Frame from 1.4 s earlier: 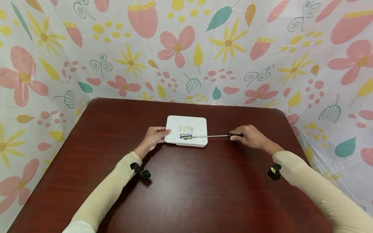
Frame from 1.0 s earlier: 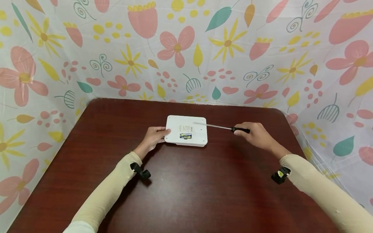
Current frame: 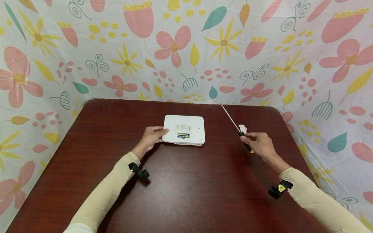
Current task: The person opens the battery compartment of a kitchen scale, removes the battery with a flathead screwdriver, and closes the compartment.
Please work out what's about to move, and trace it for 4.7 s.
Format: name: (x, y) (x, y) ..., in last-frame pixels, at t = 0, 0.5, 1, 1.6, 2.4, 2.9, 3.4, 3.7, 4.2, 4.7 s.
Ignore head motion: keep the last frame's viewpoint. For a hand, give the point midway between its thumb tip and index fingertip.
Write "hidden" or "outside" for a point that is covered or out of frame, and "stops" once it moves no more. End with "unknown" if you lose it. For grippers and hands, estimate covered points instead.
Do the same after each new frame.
black and yellow flathead screwdriver: (238, 129) (239, 134) (240, 136) stops
right hand: (248, 136) (248, 141) (250, 141) (248, 142) (250, 141) (248, 127) (214, 123) (203, 128) (194, 134) (194, 134)

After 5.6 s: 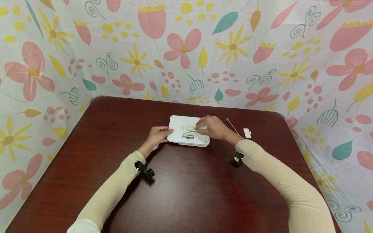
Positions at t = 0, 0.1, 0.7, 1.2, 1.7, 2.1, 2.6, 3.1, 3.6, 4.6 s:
small battery: (192, 131) (195, 128) (224, 120) (223, 127) stops
right hand: (202, 131) (206, 128) (233, 121) (232, 128) (232, 130) (232, 130) (232, 126) (209, 127) (195, 135) (193, 138)

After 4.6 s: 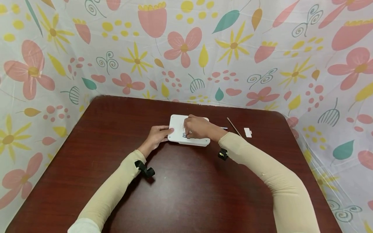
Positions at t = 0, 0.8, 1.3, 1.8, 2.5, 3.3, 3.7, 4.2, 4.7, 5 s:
small battery: (186, 136) (187, 135) (187, 135) (192, 129) (221, 120) (222, 131) stops
right hand: (193, 138) (194, 138) (194, 137) (199, 130) (227, 122) (228, 132) (228, 132) (228, 132) (235, 131) (245, 125)

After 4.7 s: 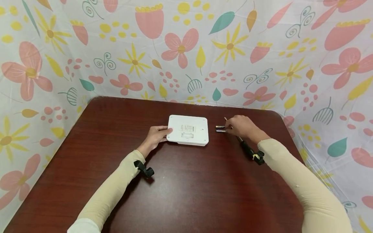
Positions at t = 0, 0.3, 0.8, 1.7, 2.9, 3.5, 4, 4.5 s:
white battery cover: (245, 132) (245, 132) (245, 132) (246, 132) (245, 125) (228, 120) (206, 124) (191, 133)
right hand: (232, 130) (242, 124) (251, 124) (257, 134) (254, 122) (237, 118) (214, 124) (198, 133)

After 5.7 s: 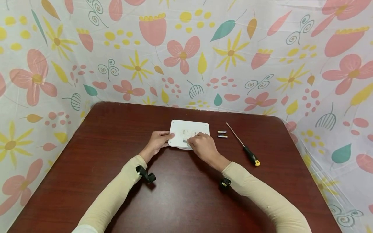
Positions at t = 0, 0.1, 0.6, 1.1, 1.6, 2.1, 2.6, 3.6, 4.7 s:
white kitchen scale: (189, 135) (189, 135) (189, 135) (189, 135) (190, 135) (190, 136) (189, 136) (190, 136) (194, 128)
right hand: (195, 142) (195, 142) (196, 145) (197, 145) (204, 144) (218, 137) (214, 138) (213, 141) (219, 136)

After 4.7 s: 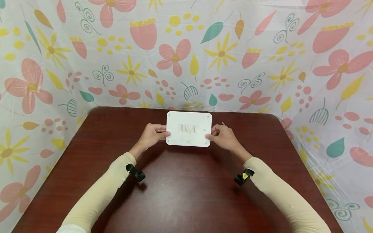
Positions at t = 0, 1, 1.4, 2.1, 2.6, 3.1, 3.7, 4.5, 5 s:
white kitchen scale: (189, 129) (188, 131) (188, 139) (186, 143) (186, 145) (186, 147) (186, 149) stops
left hand: (177, 132) (172, 136) (173, 138) (172, 142) (173, 143) (172, 142) (172, 143) (171, 144) (168, 134)
right hand: (214, 136) (213, 138) (216, 141) (212, 142) (211, 144) (212, 145) (212, 146) (211, 149) (216, 151)

